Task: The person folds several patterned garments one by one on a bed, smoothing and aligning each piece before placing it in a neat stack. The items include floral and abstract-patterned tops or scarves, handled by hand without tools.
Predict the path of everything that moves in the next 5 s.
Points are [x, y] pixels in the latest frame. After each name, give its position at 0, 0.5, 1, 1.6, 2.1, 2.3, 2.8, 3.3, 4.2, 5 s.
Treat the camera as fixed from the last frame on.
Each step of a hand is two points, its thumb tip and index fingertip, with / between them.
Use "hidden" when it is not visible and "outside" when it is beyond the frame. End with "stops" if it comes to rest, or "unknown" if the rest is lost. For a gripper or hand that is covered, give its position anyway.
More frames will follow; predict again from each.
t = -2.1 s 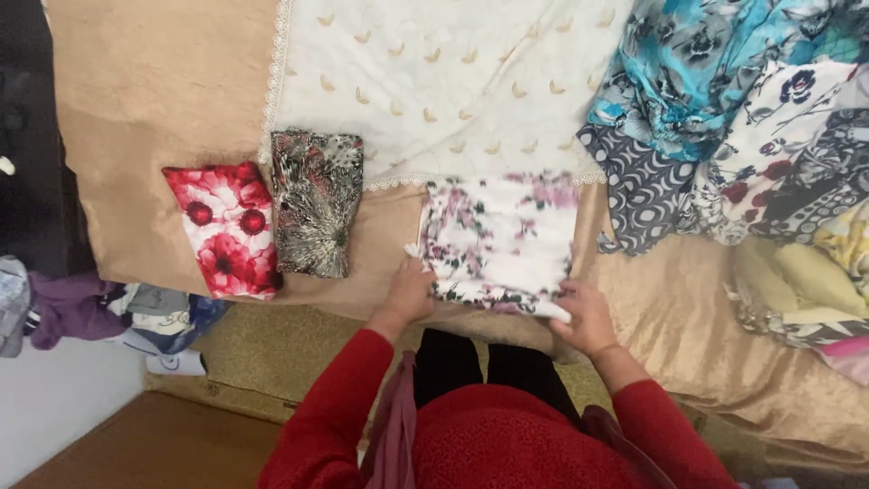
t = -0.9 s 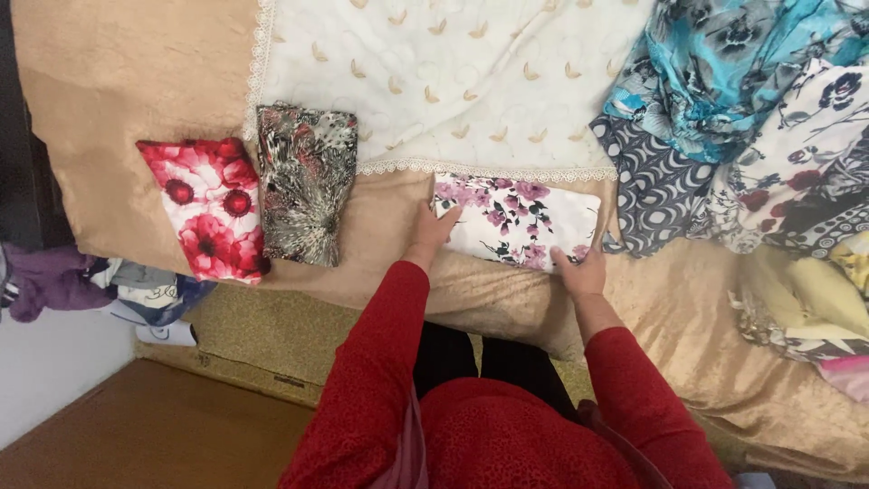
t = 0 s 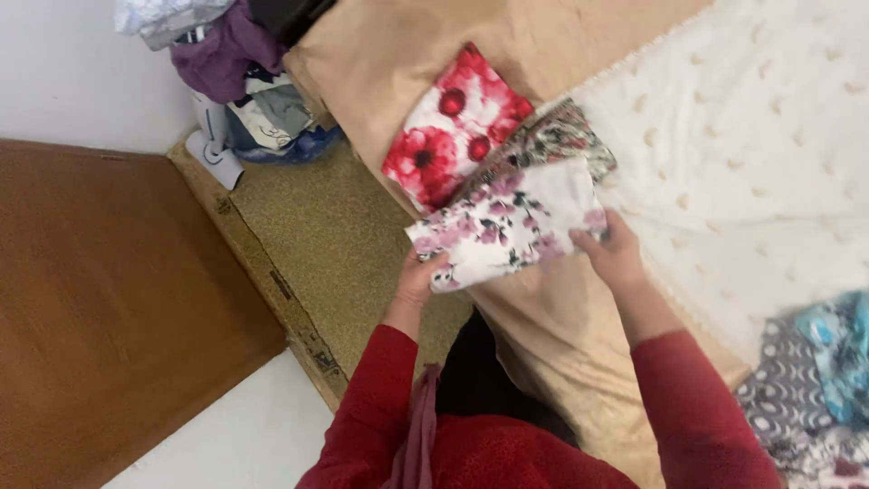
white garment with pink-purple flowers: [506, 224] [454, 123] [449, 116] stops
white garment with red and navy roses: [828, 462] [828, 462] [828, 462] [828, 462] [828, 462] [855, 422] outside [721, 412] [727, 407] [784, 450]
left hand: [454, 257]/[438, 239] [409, 170]/[401, 175] [412, 211]/[421, 222] [599, 335]/[591, 334] [650, 395]/[645, 395] [653, 410]/[648, 410] [667, 417]/[662, 417] [623, 419]/[609, 405] [685, 387]/[679, 370] [852, 449]/outside
right hand: [572, 235]/[591, 217] [505, 138]/[521, 110] [534, 287]/[537, 277] [648, 370]/[655, 373] [768, 459]/[766, 463] [804, 476]/[797, 480] outside [686, 438]/[674, 435] [658, 412]/[689, 394] outside

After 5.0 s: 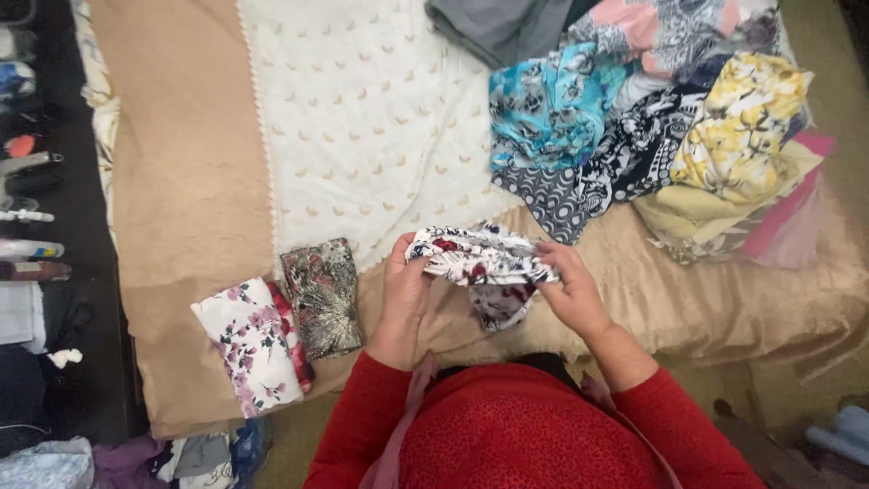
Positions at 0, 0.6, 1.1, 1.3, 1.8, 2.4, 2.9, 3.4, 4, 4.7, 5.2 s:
white garment with red and navy roses: [485, 264] [478, 255] [500, 268] [469, 227] [468, 281] [476, 318] [497, 312] [449, 274] [453, 272] outside [388, 164]
left hand: [435, 258]/[424, 240] [416, 252]/[424, 240] [487, 361]/[516, 301] [468, 296]/[464, 291] [460, 296]/[448, 255] [500, 324]/[494, 274] [486, 322]/[483, 255] [346, 248]/[343, 227] [334, 279]/[333, 262] outside [209, 312]/[226, 248]
right hand: [537, 280]/[538, 267] [468, 292]/[458, 258] [526, 210]/[493, 201] [482, 224]/[436, 221] [499, 287]/[495, 263] [518, 314]/[507, 273] [515, 298]/[510, 286] [553, 275]/[555, 261] [578, 234]/[585, 249] outside [567, 254]/[560, 254]

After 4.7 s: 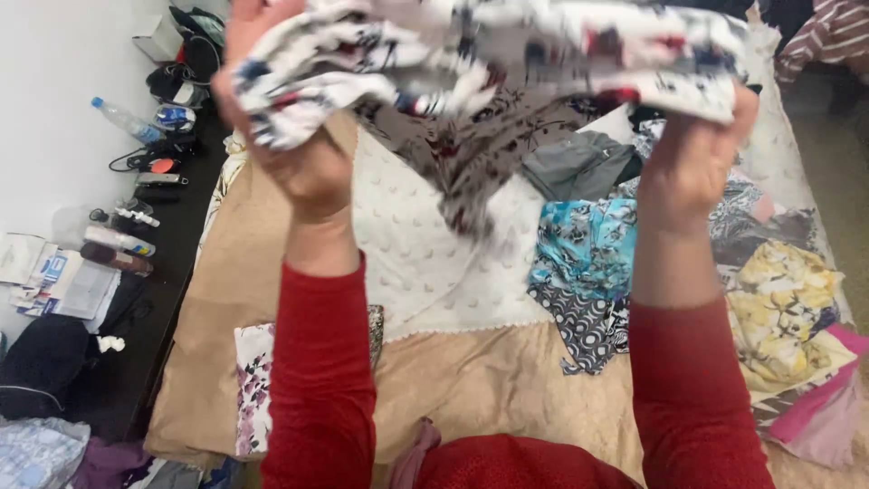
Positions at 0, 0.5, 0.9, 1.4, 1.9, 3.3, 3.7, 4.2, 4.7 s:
white garment with red and navy roses: [482, 88] [457, 256] [471, 289] [466, 282] [457, 331] [476, 304] [481, 313] [478, 318] [479, 376]
left hand: [271, 101]/[267, 32] [296, 328]/[320, 285] [370, 387]/[367, 370] [377, 355]/[383, 348] [339, 433]/[342, 415] [421, 303]/[412, 298] [427, 340]/[405, 350] [396, 376]/[387, 377] [383, 414]/[377, 414]
right hand: [715, 112]/[710, 85] [585, 370]/[579, 368] [550, 417]/[553, 413] [561, 397]/[561, 392] [554, 442]/[556, 441] [531, 330]/[544, 325] [546, 408]/[562, 424] [558, 390]/[568, 400] [567, 443]/[573, 453]

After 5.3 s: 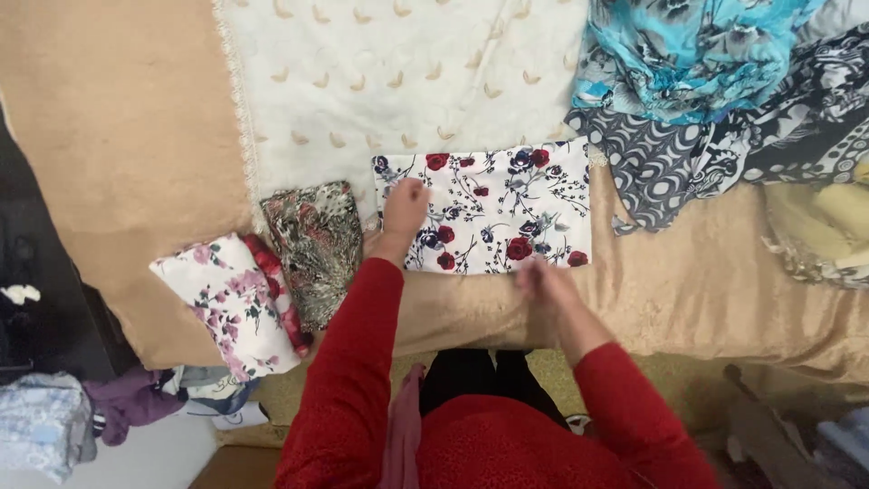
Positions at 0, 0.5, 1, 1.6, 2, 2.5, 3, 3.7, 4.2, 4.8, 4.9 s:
white garment with red and navy roses: [489, 208] [501, 209] [563, 175] [500, 237] [496, 247] [494, 262] [504, 227] [501, 233] [499, 317] [438, 328] [422, 319]
left hand: [432, 190]/[425, 183] [512, 184]/[493, 166] [503, 162]/[494, 167] [453, 286]/[444, 277] [445, 303]/[447, 301] [448, 326]/[452, 313] [469, 221]/[450, 218] [466, 235]/[455, 237] [462, 334]/[450, 315] [388, 361]/[381, 341] [369, 352]/[362, 333]
right hand: [531, 253]/[522, 270] [533, 253]/[535, 255] [637, 232]/[635, 233] [560, 293]/[564, 298] [547, 309]/[546, 300] [550, 329]/[548, 316] [542, 232]/[560, 222] [531, 253]/[548, 253] [544, 320]/[550, 303] [488, 341]/[488, 318] [467, 329]/[467, 307]

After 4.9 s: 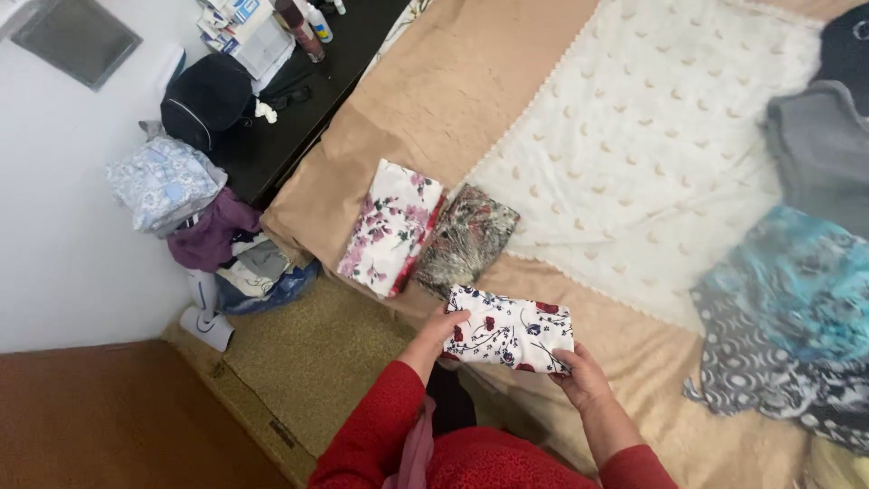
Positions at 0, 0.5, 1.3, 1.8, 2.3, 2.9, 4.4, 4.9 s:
white garment with red and navy roses: [508, 330] [450, 158] [424, 96] stops
yellow floral and zebra-print garment: outside outside outside outside outside outside outside [752, 424]
left hand: [468, 315]/[463, 304] [408, 124]/[393, 125] [447, 238]/[442, 247] [513, 350]/[514, 348] [604, 434]/[600, 427] [652, 415]/[647, 416] [673, 422]/[667, 423] [631, 409]/[625, 412]
right hand: [553, 353]/[560, 340] [476, 168]/[485, 161] [498, 306]/[496, 308] [565, 407]/[561, 404] outside outside outside [729, 446]/[728, 453]

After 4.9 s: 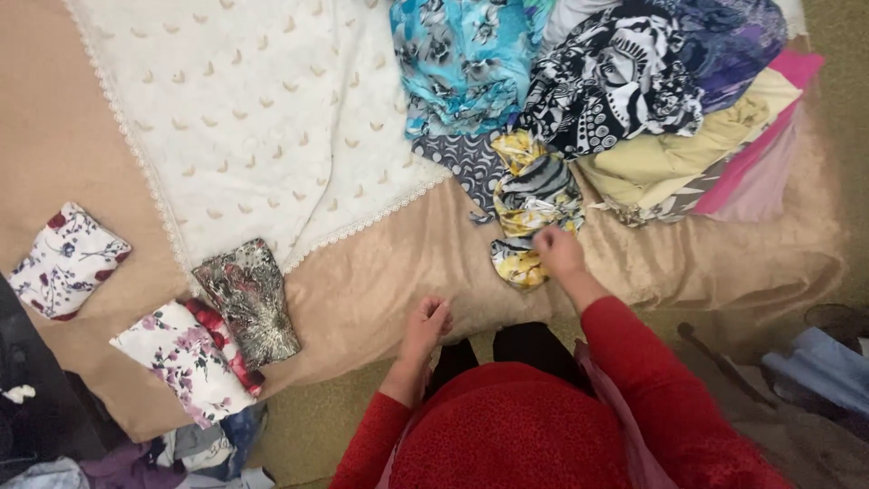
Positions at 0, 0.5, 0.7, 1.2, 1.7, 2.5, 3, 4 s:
yellow floral and zebra-print garment: [534, 206] [524, 211] [515, 216] [423, 282] [408, 290] [396, 345] [413, 383] [376, 332]
left hand: [448, 303]/[449, 308] [451, 305]/[452, 309] [444, 291]/[447, 291] [444, 343]/[435, 297] [318, 334]/[293, 321] [370, 383]/[355, 347] [344, 370]/[334, 353] [194, 347]/[167, 332]
right hand: [532, 242]/[540, 243] [553, 184]/[553, 190] [531, 214]/[528, 220] [491, 268]/[465, 268] [493, 272]/[503, 265] [409, 335]/[406, 321] [458, 365]/[479, 363] [536, 238]/[512, 210]

